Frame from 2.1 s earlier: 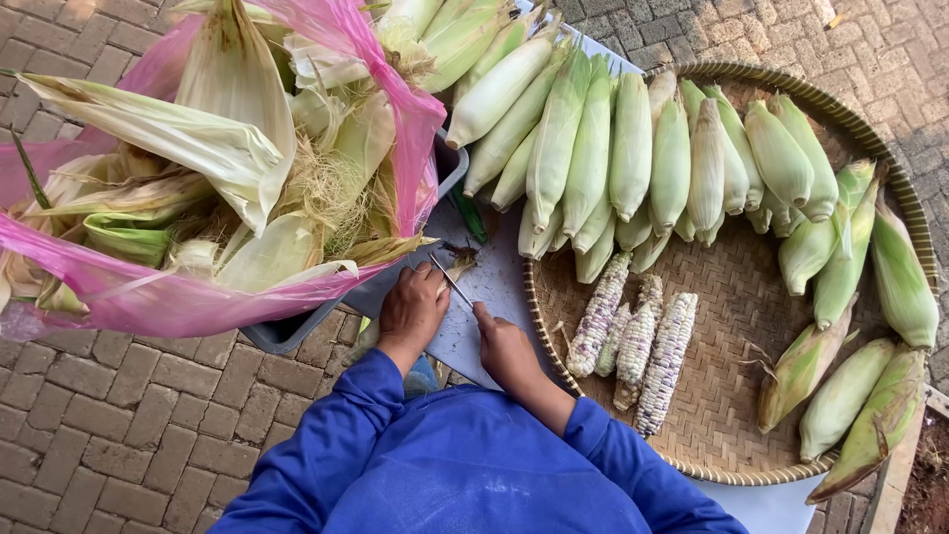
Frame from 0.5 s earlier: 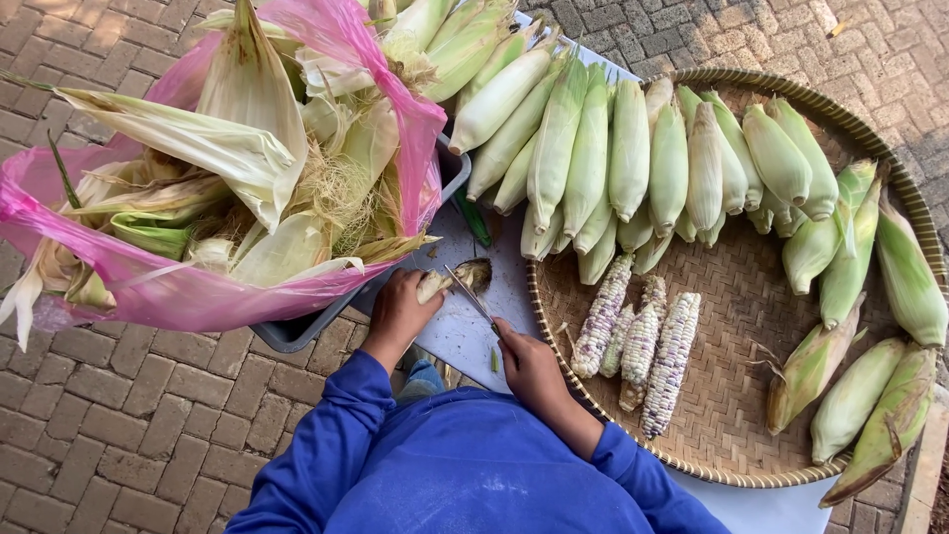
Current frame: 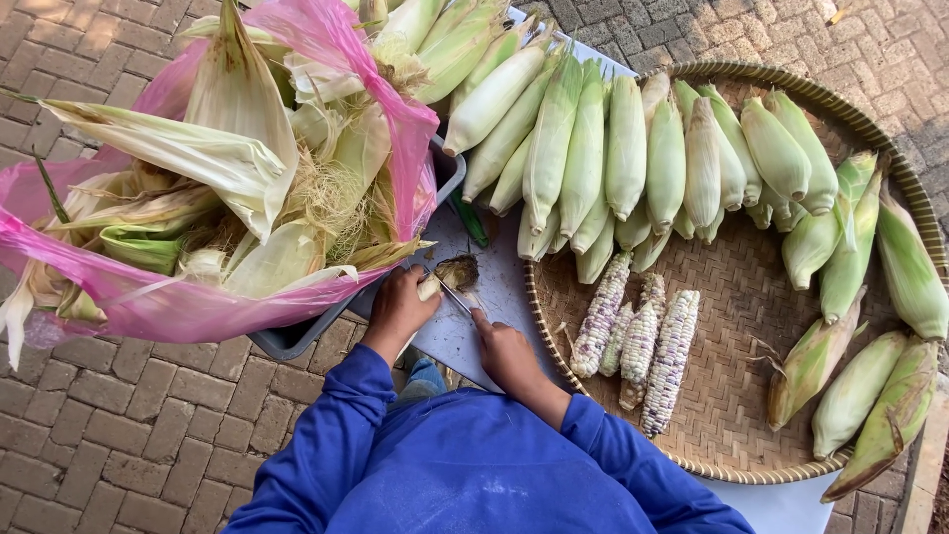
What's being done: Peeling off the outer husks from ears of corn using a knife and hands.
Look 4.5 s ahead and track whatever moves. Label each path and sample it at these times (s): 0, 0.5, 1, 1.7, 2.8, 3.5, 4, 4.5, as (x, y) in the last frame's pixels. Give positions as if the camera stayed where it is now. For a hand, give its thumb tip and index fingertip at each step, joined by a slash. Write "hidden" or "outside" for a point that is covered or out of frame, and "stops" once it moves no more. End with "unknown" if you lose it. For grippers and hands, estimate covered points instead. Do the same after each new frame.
green-handled knife: (461, 303) (457, 301) (473, 291) (492, 309) stops
slim pale ear of corn: (421, 300) (399, 323) (420, 339) (663, 306) (722, 276) stops
tan ear of corn: (811, 365) (811, 365) (811, 365) (811, 365) (820, 364) (570, 284) (506, 284) (536, 303)
left hand: (439, 295)/(421, 271) (434, 292)/(415, 281) (418, 283)/(449, 272) (529, 276)/(554, 256) (514, 290)/(520, 286) (559, 252)/(559, 247) (437, 214)/(461, 249) (522, 244)/(530, 280)
right hand: (486, 336)/(473, 310) (487, 334)/(470, 301) (483, 306)/(493, 281) (666, 350)/(651, 316) (788, 388)/(829, 385) (649, 311)/(613, 303) (589, 289)/(585, 330) (602, 288)/(568, 324)

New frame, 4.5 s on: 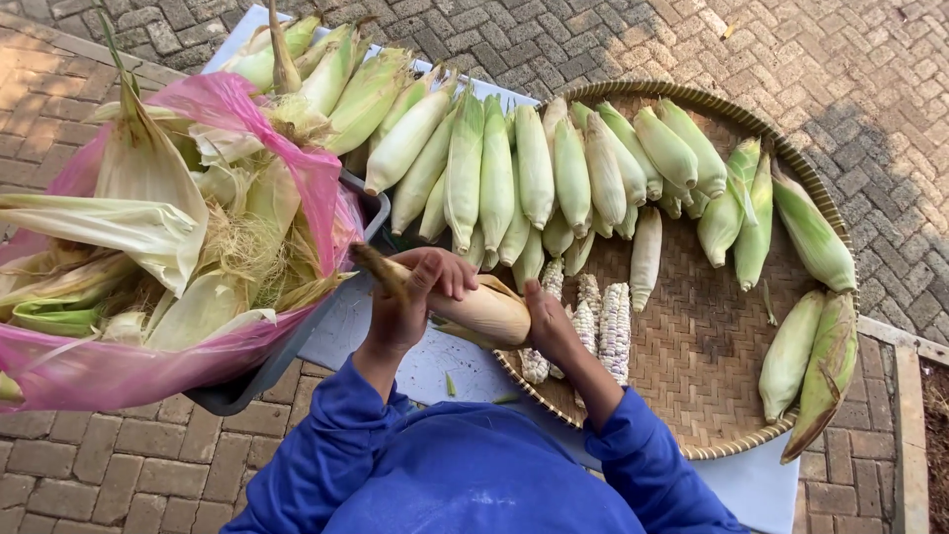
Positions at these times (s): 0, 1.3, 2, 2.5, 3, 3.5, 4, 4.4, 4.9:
green-handled knife: (449, 329) (449, 329) (449, 329) (449, 329) (449, 329) (438, 311) (422, 326) (403, 312) (420, 320)
tan ear of corn: (460, 301) (459, 285) (177, 452) (197, 409) (359, 334) (364, 338) (386, 337) (388, 331) (387, 324)
bunch of tan corn husks: hidden hidden (109, 131) (89, 233) stops
left hand: (422, 243)/(441, 277) (354, 252)/(396, 288) outside/(95, 520) (80, 379)/(172, 409) (387, 297)/(384, 267) (385, 348)/(361, 333) (410, 337)/(394, 320) (405, 329)/(395, 317) (407, 329)/(395, 314)
right hand: (533, 281)/(513, 323) (543, 255)/(531, 286) (227, 189)/(227, 154) (303, 340)/(262, 270) (424, 355)/(408, 331) (463, 331)/(462, 319) (452, 352)/(434, 321) (438, 342)/(418, 315) (443, 344)/(429, 318)

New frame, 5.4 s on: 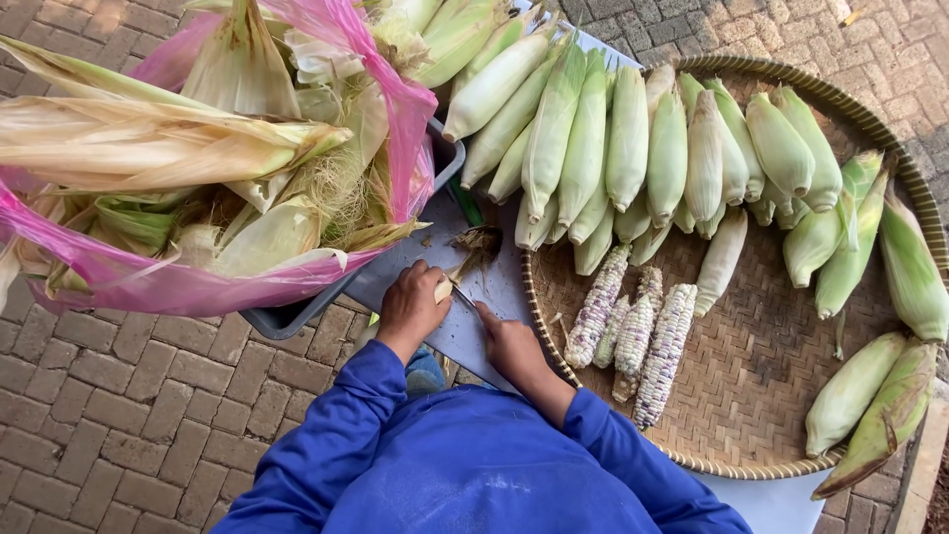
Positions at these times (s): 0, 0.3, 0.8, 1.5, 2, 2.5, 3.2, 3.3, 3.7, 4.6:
green-handled knife: (464, 298) (453, 295) (450, 304) (442, 303) (445, 300) (469, 282) (560, 343) stops
tan ear of corn: (437, 294) (427, 299) (365, 357) (419, 308) (417, 314) (430, 315) (586, 302) (576, 295) (555, 288) (751, 284)
left hand: (447, 299)/(437, 277) (441, 296)/(431, 280) (398, 320)/(399, 308) (435, 306)/(424, 286) (439, 312)/(429, 296) (402, 266)/(417, 237) (554, 273)/(549, 233) (558, 280)/(545, 233) (555, 285)/(537, 239) (558, 323)/(570, 298)
right hand: (486, 336)/(477, 307) (478, 327)/(464, 295) (491, 326)/(462, 288) (465, 322)/(453, 297) (488, 335)/(457, 299) (476, 302)/(485, 267) (620, 339)/(605, 290) (599, 324)/(584, 292) (578, 328)/(569, 288) (720, 314)/(766, 298)

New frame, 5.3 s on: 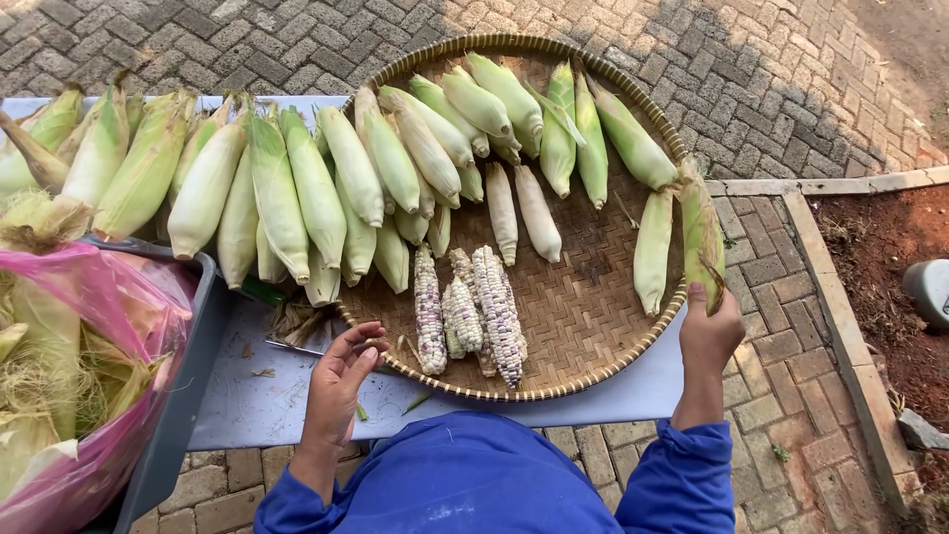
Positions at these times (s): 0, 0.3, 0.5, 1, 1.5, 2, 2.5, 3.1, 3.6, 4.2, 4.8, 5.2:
long green-brown ear of corn: (701, 240) (557, 254) (402, 325) (301, 333) (297, 321) (306, 323) (308, 347) (261, 382) (239, 419) (258, 393) (256, 386) (306, 346)
left hand: (372, 353)/(375, 328) (394, 330)/(406, 291) (363, 329)/(376, 252) (337, 334)/(295, 292) (360, 345)/(322, 300) (357, 354)/(327, 307) (283, 330)/(281, 317) (300, 348)/(265, 326) (281, 375)/(246, 349) (255, 345)/(260, 331) (207, 339)/(209, 332) (273, 358)/(275, 350)
right hand: (690, 282)/(712, 289) (610, 310)/(555, 324) (487, 335)/(459, 374) (395, 353)/(397, 378) (383, 358)/(386, 353) (402, 361)/(396, 343) (398, 370)/(399, 367) (356, 358)/(350, 318) (306, 349)/(296, 343) (312, 344)/(305, 337) (364, 376)/(363, 372) (389, 274)/(373, 264)

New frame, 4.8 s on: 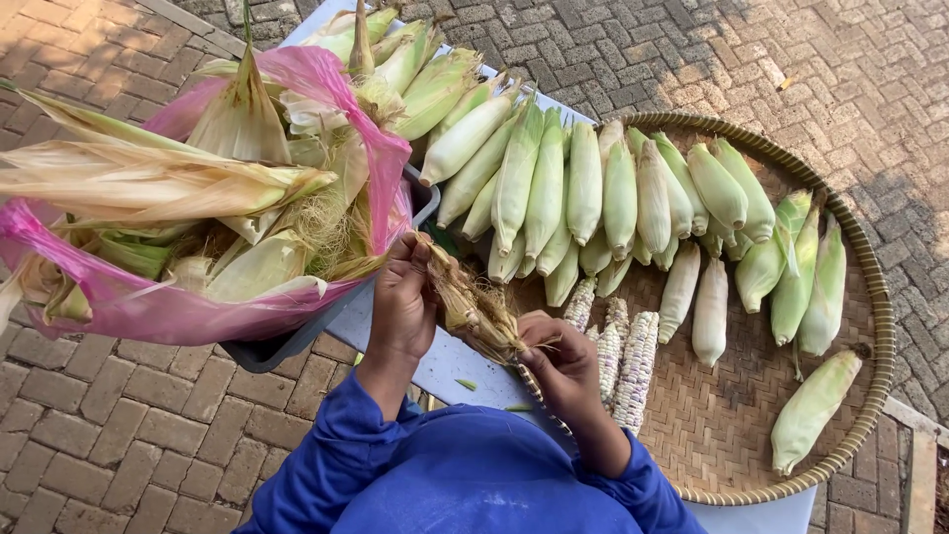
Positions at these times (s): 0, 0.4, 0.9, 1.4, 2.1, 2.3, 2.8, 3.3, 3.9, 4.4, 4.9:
long green-brown ear of corn: (472, 309) (529, 303) (543, 298) (502, 307) (487, 324) (474, 314) (485, 314) (471, 312) (433, 342) (442, 322) (488, 300)
left hand: (421, 244)/(423, 240) (470, 292)/(475, 286) (502, 353)/(506, 303) (501, 322)/(508, 301) (470, 301)/(497, 289) (471, 308)/(501, 308) (452, 308)/(498, 298) (440, 294)/(500, 304) (435, 340)/(485, 335) (445, 323)/(485, 332) (499, 294)/(524, 297)
right hand: (526, 351)/(527, 347) (589, 279)/(579, 262) (601, 253)/(603, 241) (541, 284)/(549, 252) (512, 331)/(511, 323) (479, 380)/(484, 364) (516, 292)/(523, 255) (538, 309)/(524, 313) (462, 421)/(459, 403) (461, 373)/(453, 345) (488, 208)/(495, 179)

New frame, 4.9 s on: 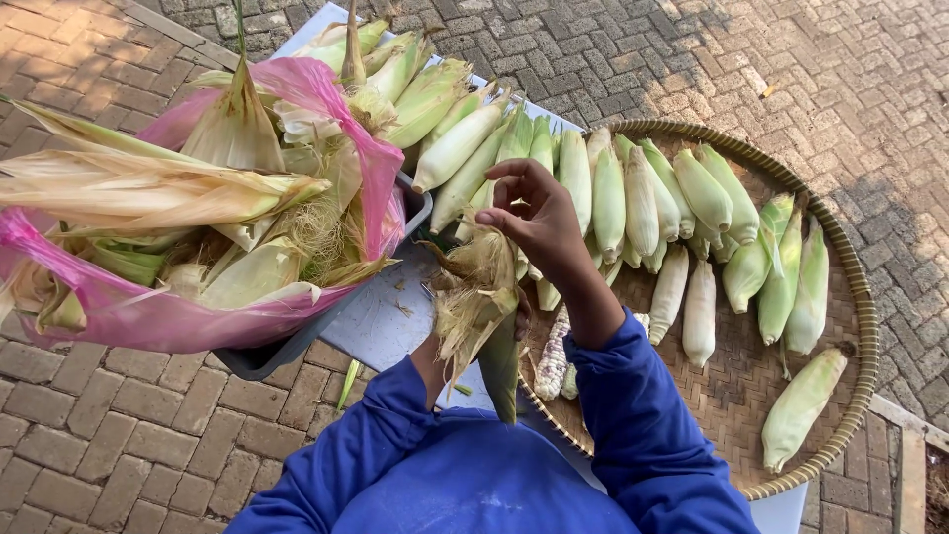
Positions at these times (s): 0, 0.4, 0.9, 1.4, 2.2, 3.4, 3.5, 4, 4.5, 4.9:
long green-brown ear of corn: (486, 309) (488, 300) (541, 285) (529, 301) (503, 305) (474, 336) (481, 331) (484, 321) (476, 320) (421, 343)
left hand: (498, 304)/(521, 306) (472, 245)/(502, 264) (553, 320)/(531, 262) (524, 332)/(517, 265) (520, 333)/(499, 276) (482, 373)/(483, 313) (487, 371)/(493, 312) (493, 362)/(492, 296) (486, 351)/(470, 288) (447, 357)/(436, 301)
right hand: (486, 219)/(493, 191) (472, 300)/(540, 213) (589, 269)/(604, 255) (536, 276)/(566, 246) (517, 352)/(562, 303) (549, 338)/(540, 297) (534, 362)/(527, 308) (570, 321)/(587, 288) (539, 301)/(550, 294) (512, 234)/(507, 228)

